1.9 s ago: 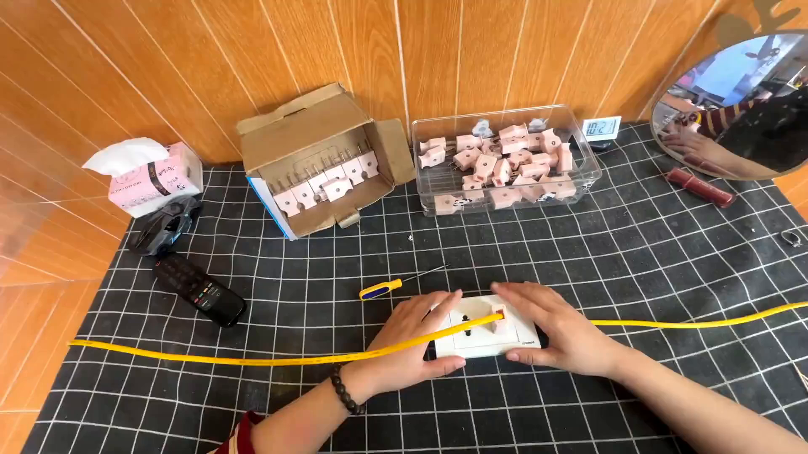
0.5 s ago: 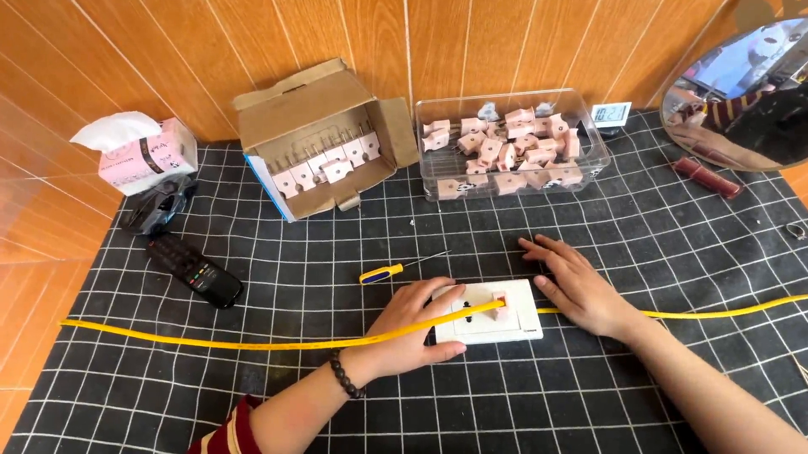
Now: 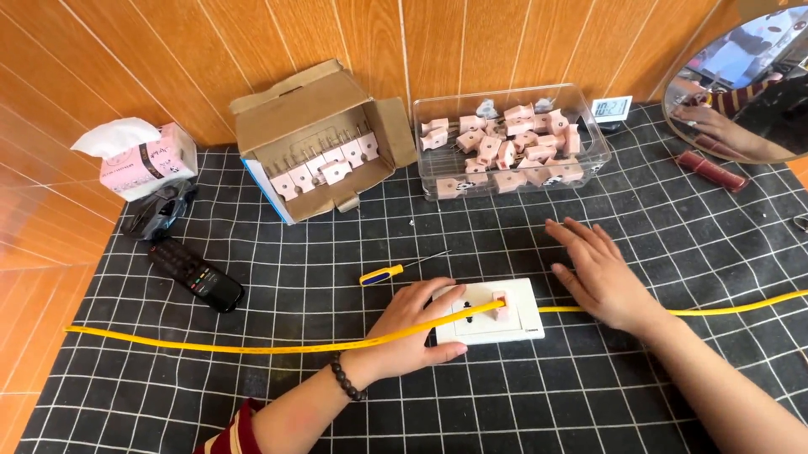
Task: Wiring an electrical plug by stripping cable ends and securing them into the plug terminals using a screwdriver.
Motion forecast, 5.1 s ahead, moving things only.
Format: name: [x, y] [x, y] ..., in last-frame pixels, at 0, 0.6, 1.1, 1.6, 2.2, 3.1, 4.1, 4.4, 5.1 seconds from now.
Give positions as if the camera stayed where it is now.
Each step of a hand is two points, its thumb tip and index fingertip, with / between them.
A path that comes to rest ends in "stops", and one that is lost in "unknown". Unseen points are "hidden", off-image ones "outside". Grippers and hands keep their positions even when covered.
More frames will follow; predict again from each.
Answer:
right hand: [555, 269]/[548, 229] [536, 286]/[524, 266] [565, 263]/[556, 240] [590, 250]/[578, 235] [555, 281]/[542, 274] [617, 251]/[603, 250] [545, 307]/[535, 254] [520, 338]/[506, 275] [526, 338]/[506, 280]

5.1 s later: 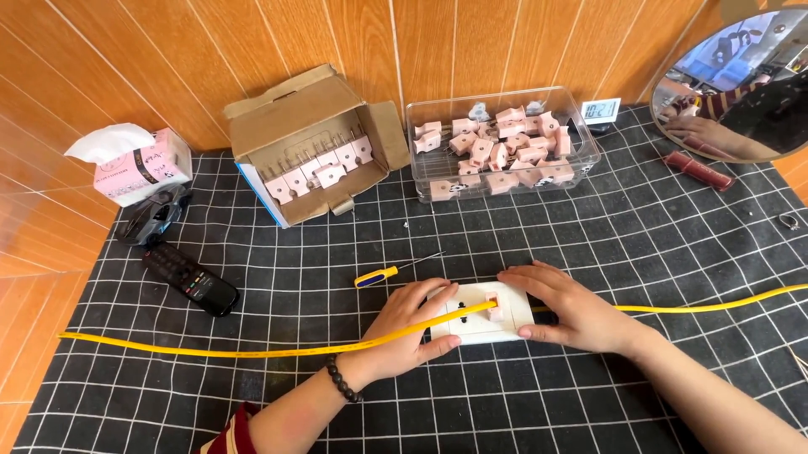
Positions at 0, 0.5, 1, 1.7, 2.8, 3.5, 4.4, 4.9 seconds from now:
right hand: [519, 337]/[499, 280] [530, 278]/[519, 263] [557, 263]/[543, 244] [561, 262]/[549, 252] [558, 268]/[549, 251] [571, 263]/[565, 251] [514, 343]/[503, 268] [513, 341]/[498, 279]

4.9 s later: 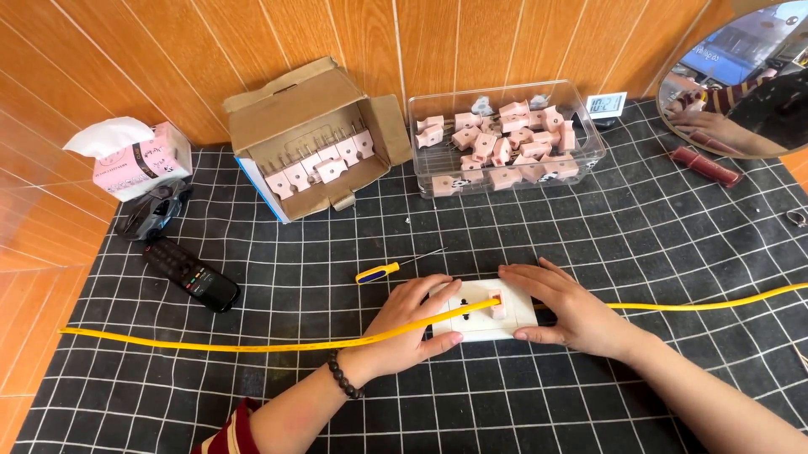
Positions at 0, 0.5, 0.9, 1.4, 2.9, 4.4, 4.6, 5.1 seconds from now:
white power socket block: [485, 310] [485, 310] [485, 311] [484, 313] [486, 313] [486, 344] [485, 342] [671, 244]
yellow cable with stripped end: [280, 347] [280, 347] [280, 347] [280, 347] [280, 347] [276, 365] [271, 368] [249, 332]
pink plug casing: [495, 304] [495, 304] [495, 304] [495, 304] [495, 304] [494, 345] [493, 350] [449, 293]
yellow socket power cord: [694, 306] [694, 306] [694, 306] [694, 306] [694, 306] [712, 337] [714, 338] outside
left hand: [459, 336]/[459, 283] [459, 335]/[461, 285] [459, 337]/[458, 274] [460, 337]/[460, 286] [460, 337]/[458, 274] [483, 390]/[515, 363] [484, 390]/[502, 364] [463, 337]/[450, 277]
right hand: [514, 338]/[500, 276] [518, 341]/[501, 273] [518, 339]/[502, 269] [513, 339]/[498, 278] [512, 346]/[508, 258] [498, 359]/[493, 320] [494, 363]/[488, 321] [668, 286]/[709, 237]

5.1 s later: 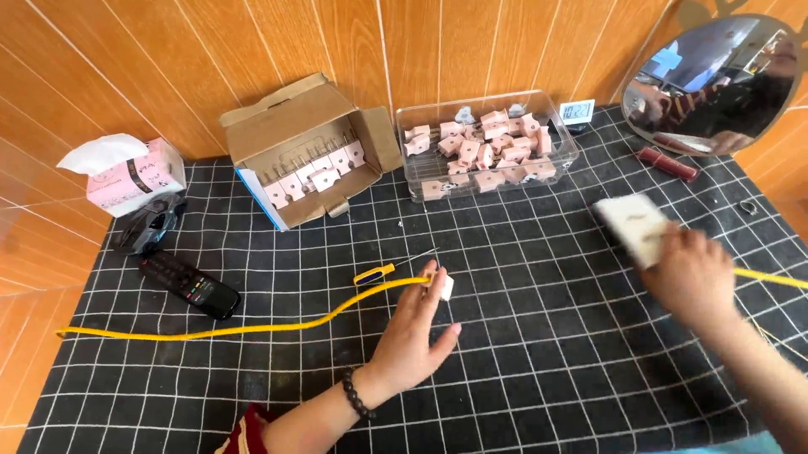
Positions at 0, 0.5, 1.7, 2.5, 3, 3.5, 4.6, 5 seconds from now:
white power socket block: [641, 233] [668, 221] stops
yellow cable with stripped end: [256, 329] [258, 328] [281, 305] [275, 314] stops
yellow and blue screwdriver: [385, 270] [385, 270] [404, 265] [409, 286] [416, 293] [418, 292] stops
pink plug casing: [443, 285] [456, 278] [500, 276] [488, 275] stops
yellow socket power cord: [773, 279] [746, 257] stops
left hand: [458, 326]/[443, 270] [468, 347]/[459, 279] [403, 271]/[404, 256] [409, 289]/[425, 278] [405, 282]/[419, 285] [423, 291]/[426, 277] stops
right hand: [642, 272]/[674, 226] [502, 283]/[480, 308] [505, 267]/[487, 258] [503, 273]/[477, 257] [491, 287]/[484, 259] [488, 284]/[482, 260] stops

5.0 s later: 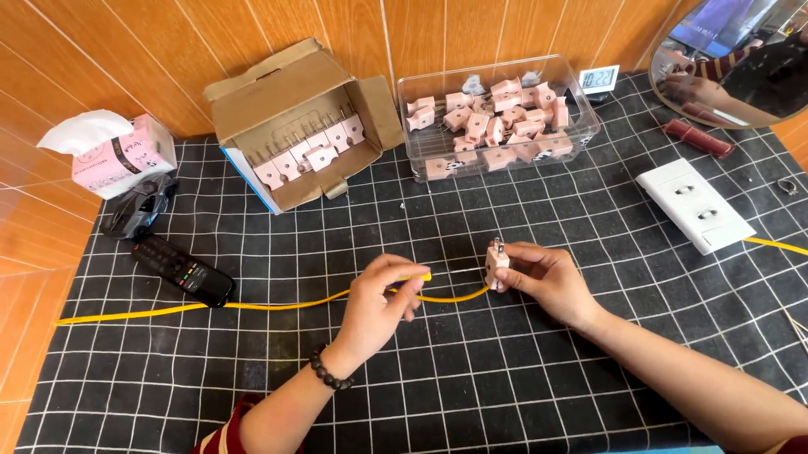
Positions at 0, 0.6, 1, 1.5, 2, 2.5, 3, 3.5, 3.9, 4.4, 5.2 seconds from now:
yellow and blue screwdriver: [420, 276] [418, 285] [419, 286] [420, 287] [420, 284] [424, 282] [421, 279] [441, 314] [438, 310] [439, 315] [425, 284]
pink plug casing: [496, 266] [493, 267] [493, 268] [493, 269] [495, 265] [497, 264] [503, 258] [505, 247] [563, 217] [563, 235] [563, 224]
pink plug casing half: hidden hidden hidden hidden hidden [512, 259] [519, 251] [529, 240] [586, 211] [590, 216] [590, 216]
left hand: [418, 282]/[428, 270] [408, 272]/[419, 277] [410, 273]/[422, 278] [412, 275]/[422, 280] [429, 286]/[431, 268] [429, 286]/[433, 266] [426, 281]/[426, 277] [441, 311]/[440, 304] [439, 310]/[439, 300] [442, 308]/[439, 304] [428, 291]/[434, 274]
right hand: [491, 273]/[487, 249] [486, 277]/[482, 249] [488, 275]/[483, 248] [488, 276]/[483, 249] [489, 273]/[484, 246] [490, 269]/[484, 245] [506, 257]/[495, 245] [522, 242]/[515, 236] [567, 208]/[559, 199] [533, 232]/[529, 225] [509, 255]/[502, 251]

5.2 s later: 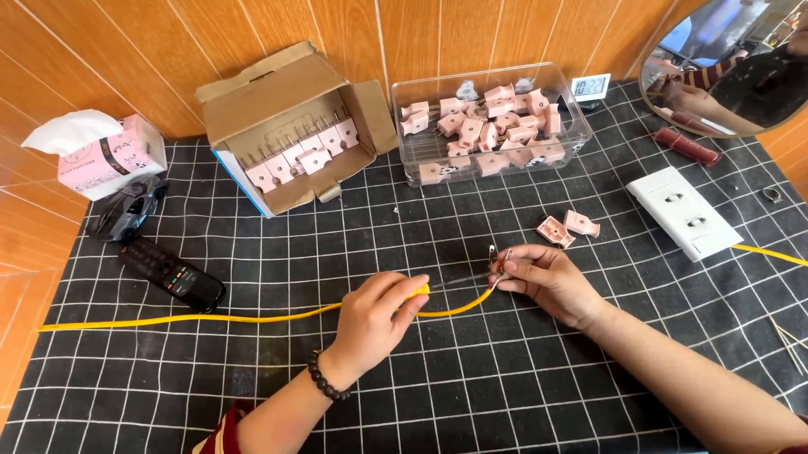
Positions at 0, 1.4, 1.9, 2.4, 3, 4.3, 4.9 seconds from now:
yellow and blue screwdriver: [419, 290] [421, 299] [420, 293] [437, 333] stops
left hand: [422, 297]/[428, 280] [412, 289]/[423, 293] [424, 293]/[425, 288] [431, 332]/[435, 322] stops
right hand: [503, 261]/[496, 257] [495, 280]/[493, 271] [495, 278]/[491, 272] [518, 251]/[513, 248] [523, 252]/[523, 252] [519, 262]/[517, 265] [511, 282]/[508, 288]

